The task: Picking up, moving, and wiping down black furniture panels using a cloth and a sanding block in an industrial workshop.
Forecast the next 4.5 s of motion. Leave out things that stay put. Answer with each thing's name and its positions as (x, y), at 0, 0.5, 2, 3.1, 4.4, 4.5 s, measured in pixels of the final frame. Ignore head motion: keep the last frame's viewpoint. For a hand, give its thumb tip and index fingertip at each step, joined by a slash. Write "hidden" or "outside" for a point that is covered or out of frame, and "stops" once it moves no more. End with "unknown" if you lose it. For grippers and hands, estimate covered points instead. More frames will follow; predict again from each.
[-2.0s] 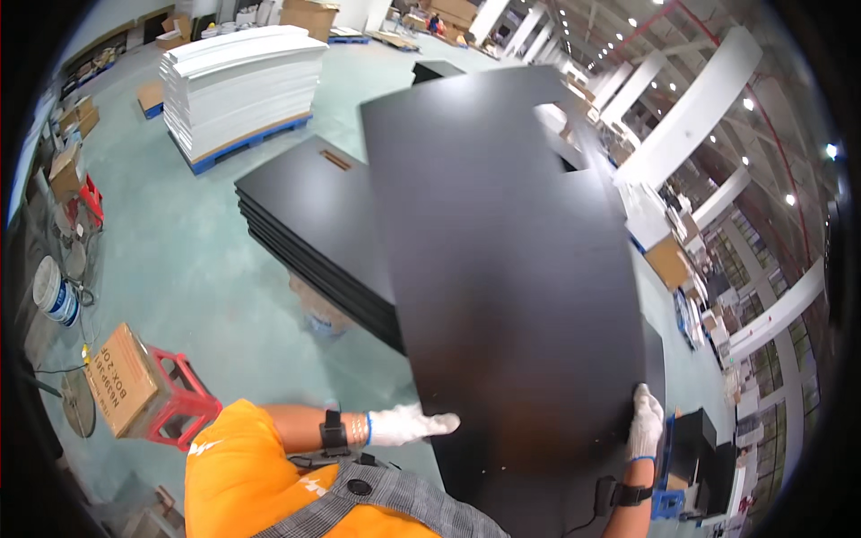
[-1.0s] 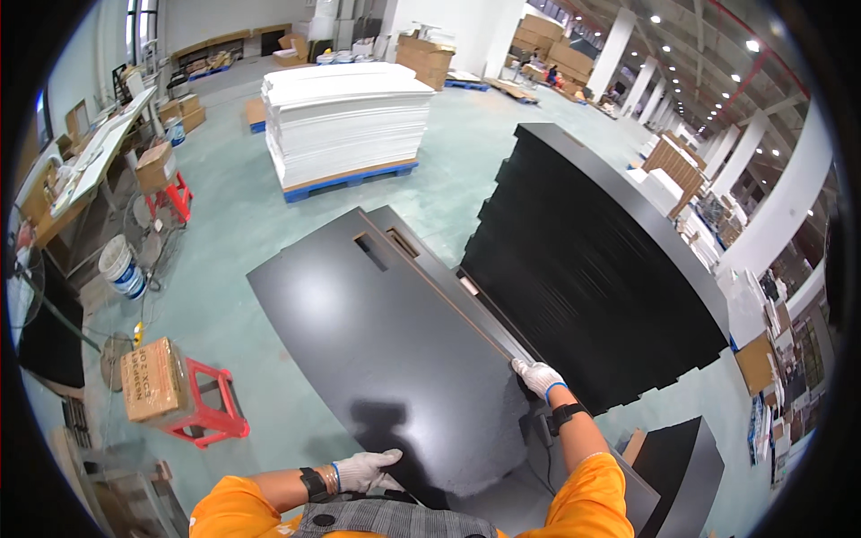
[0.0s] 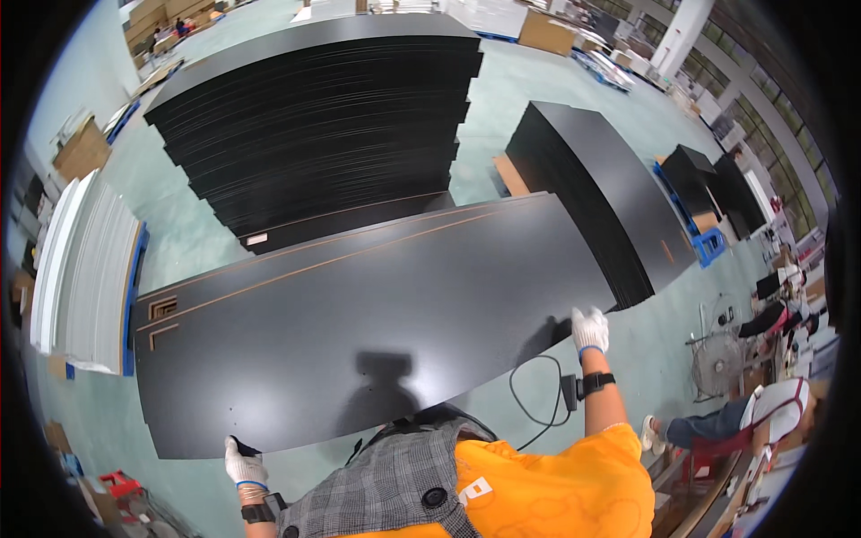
long black panel with slot: (377, 323) (365, 327) (358, 321) (365, 316) (247, 236) (247, 236)
left hand: (226, 438)/(233, 436) (223, 426)/(232, 429) (214, 399)/(224, 407) (207, 406)/(229, 410) outside outside
right hand: (566, 308)/(581, 310) (556, 326)/(551, 336) (602, 284)/(606, 294) (615, 298)/(609, 293) (440, 330)/(442, 323) (392, 383)/(393, 374)

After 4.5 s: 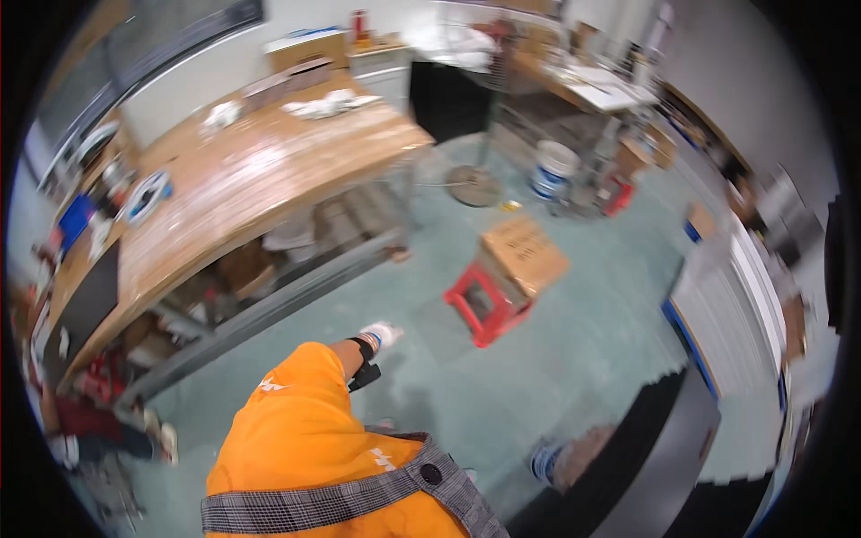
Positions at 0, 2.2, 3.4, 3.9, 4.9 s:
left hand: (403, 334)/(392, 335) outside outside outside outside
right hand: (521, 526)/(517, 527) (208, 396)/(201, 393) outside outside outside

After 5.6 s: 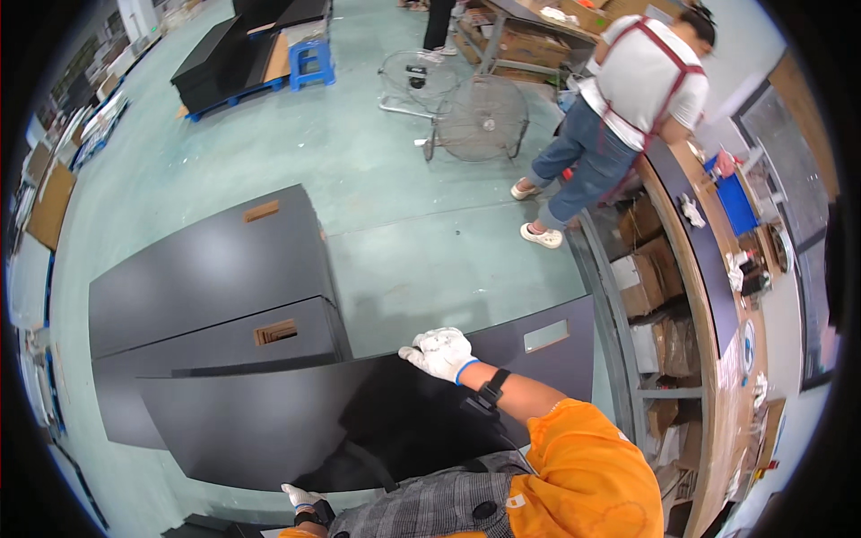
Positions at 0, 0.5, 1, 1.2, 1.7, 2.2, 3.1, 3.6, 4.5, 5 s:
long black panel with slot: (370, 417) (483, 466) (653, 498) (679, 497) (713, 492) (706, 521) (716, 492) (712, 489) (717, 493) (716, 495)
white wiping cloth: hidden (734, 478) (734, 478) (734, 478) (734, 478) (734, 478) (734, 478) (734, 478) (729, 475) (709, 504)
left hand: (278, 481)/(298, 478) (296, 433)/(317, 420) (486, 370)/(496, 370) (559, 363)/(561, 369) (648, 401)/(643, 410) (661, 449)/(657, 455) (669, 485)/(667, 490) (687, 500)/(677, 504) stops
right hand: (404, 352)/(424, 353) (557, 450)/(578, 446) (667, 494)/(673, 496) (685, 491)/(686, 497) (710, 497)/(718, 501) (703, 528)/(707, 530) (722, 506)/(716, 511) (711, 498)/(706, 501) (726, 481)/(729, 477) (717, 502)/(714, 503)

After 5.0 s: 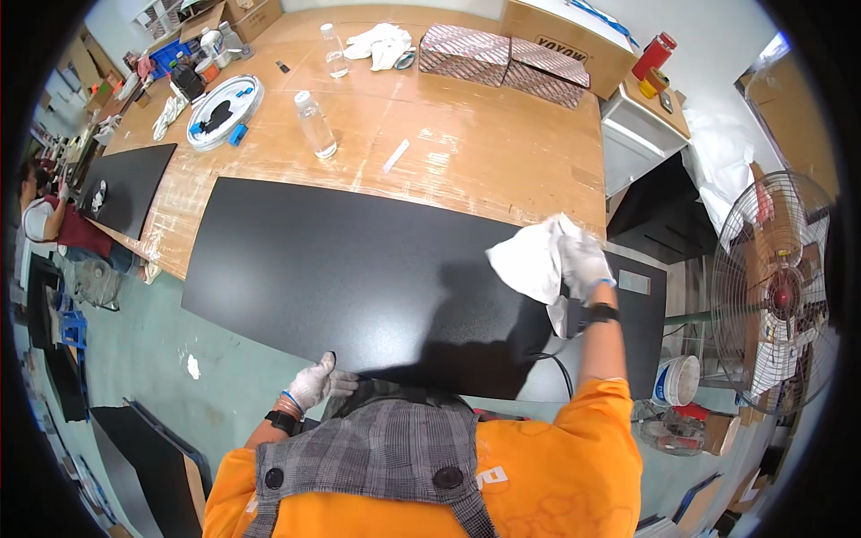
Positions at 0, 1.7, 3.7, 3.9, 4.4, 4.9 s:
long black panel with slot: (424, 289) (403, 284) (354, 262) stops
white wiping cloth: (541, 262) (475, 248) (547, 346) (560, 283) (652, 306) (565, 366)
left hand: (328, 351)/(348, 371) (296, 299)/(300, 313) (424, 284)/(432, 259) unknown
right hand: (562, 240)/(571, 239) (479, 240)/(486, 221) (566, 330)/(569, 337) (549, 274)/(555, 259) (654, 295)/(666, 284) (566, 373)/(589, 357)

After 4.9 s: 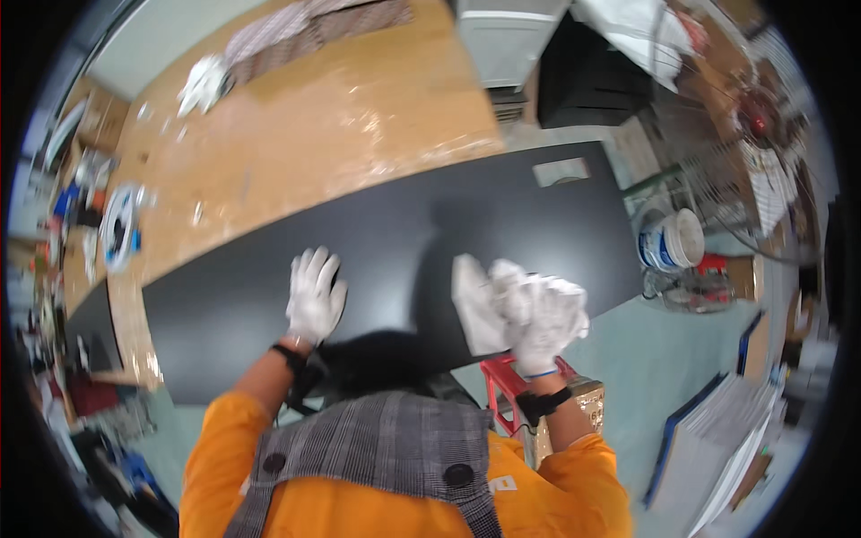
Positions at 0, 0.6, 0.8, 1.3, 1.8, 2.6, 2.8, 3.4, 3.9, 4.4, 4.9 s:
white wiping cloth: (511, 303) (542, 290) (307, 327) (190, 388) (214, 359) (167, 306) (157, 300) (318, 326) (343, 334) (337, 325) (329, 330)
left hand: (339, 285)/(334, 261) (272, 382)/(261, 361) (213, 415)/(198, 404) (236, 473)/(229, 470) (190, 411)/(180, 403) (190, 393)/(180, 385) (191, 393)/(181, 384) (183, 384)/(173, 376) (188, 381)/(175, 371) stops
right hand: (513, 311)/(532, 284) (523, 284)/(545, 276) (304, 328)/(306, 313) (191, 399)/(176, 389) (213, 378)/(202, 347) (169, 328)/(158, 303) (155, 319)/(149, 300) (304, 339)/(324, 318) (317, 344)/(350, 309) (318, 333)/(339, 304) (310, 336)/(331, 311)

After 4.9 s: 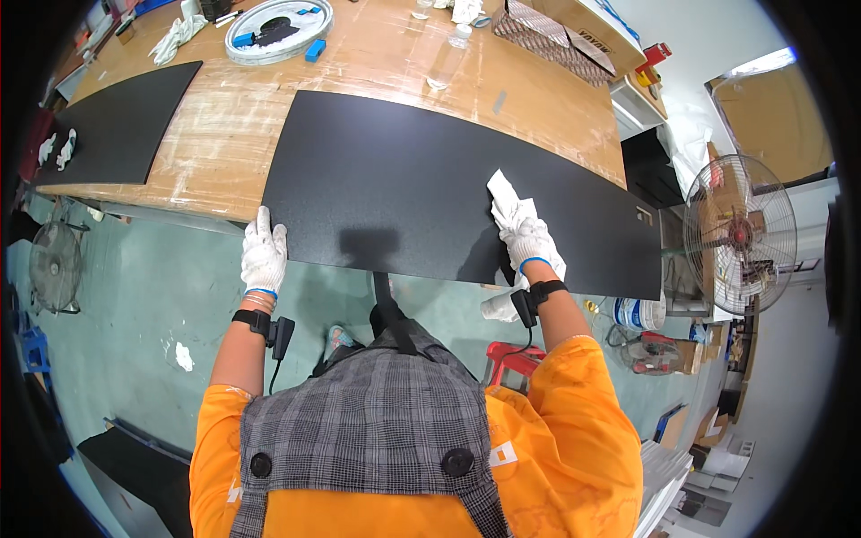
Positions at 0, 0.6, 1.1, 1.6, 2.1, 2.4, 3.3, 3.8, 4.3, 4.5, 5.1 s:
long black panel with slot: (471, 195) (471, 195) (471, 195) (471, 195) (471, 195) (471, 195) (471, 195) (471, 195) (440, 199) (436, 211) (428, 211)
white wiping cloth: (521, 235) (525, 233) (476, 231) (393, 233) (319, 158) (415, 165) (631, 262) (597, 83) (551, 92) stops
left hand: (281, 228)/(262, 209) (279, 229)/(260, 209) (270, 230)/(254, 212) (271, 253)/(255, 226) (243, 375)/(227, 363) (230, 330)/(213, 313) (311, 241)/(292, 220) (321, 243)/(291, 235) (263, 247)/(249, 251) (267, 251)/(272, 257) (280, 243)/(290, 244)
right hand: (503, 234)/(525, 223) (500, 222)/(515, 223) (455, 240)/(463, 229) (364, 256)/(363, 226) (285, 183)/(290, 148) (381, 175)/(395, 145) (642, 250)/(641, 252) (595, 90)/(603, 68) (398, 103)/(402, 100) (347, 88)/(355, 88) (328, 52)/(345, 57)

